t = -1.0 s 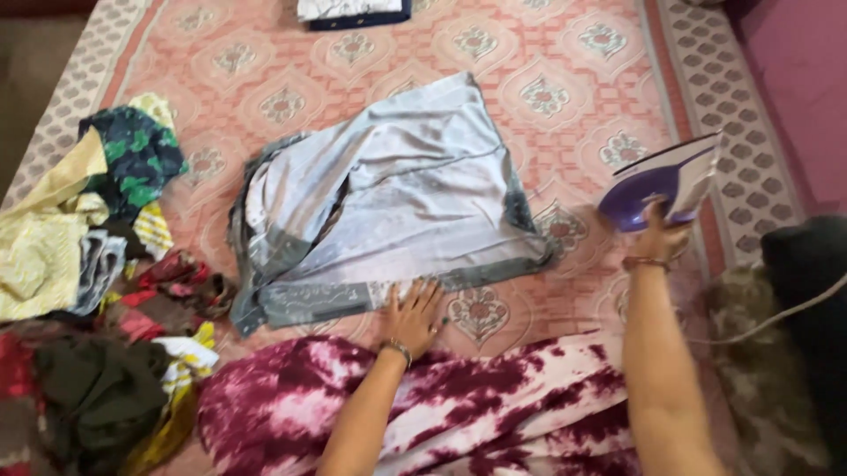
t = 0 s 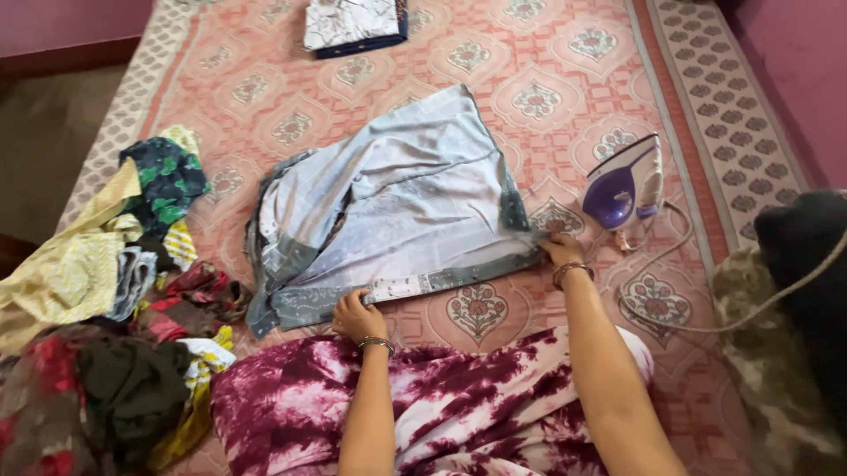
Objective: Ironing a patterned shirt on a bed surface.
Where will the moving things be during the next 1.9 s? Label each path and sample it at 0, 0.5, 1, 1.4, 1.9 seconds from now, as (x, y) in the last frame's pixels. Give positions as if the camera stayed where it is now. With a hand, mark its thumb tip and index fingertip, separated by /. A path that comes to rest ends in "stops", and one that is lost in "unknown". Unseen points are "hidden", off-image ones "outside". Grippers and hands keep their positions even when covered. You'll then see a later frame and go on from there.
grey-blue patterned shirt: (394, 212) (411, 237) (420, 237) (403, 253) (421, 229)
left hand: (370, 304)/(366, 293) (379, 334)/(382, 327) (369, 333)/(376, 325) (408, 340)/(413, 333) (327, 320)/(319, 304)
right hand: (541, 239)/(542, 236) (606, 246)/(611, 240) (614, 251)/(615, 242) (442, 353)/(422, 336) (383, 302)/(381, 292)

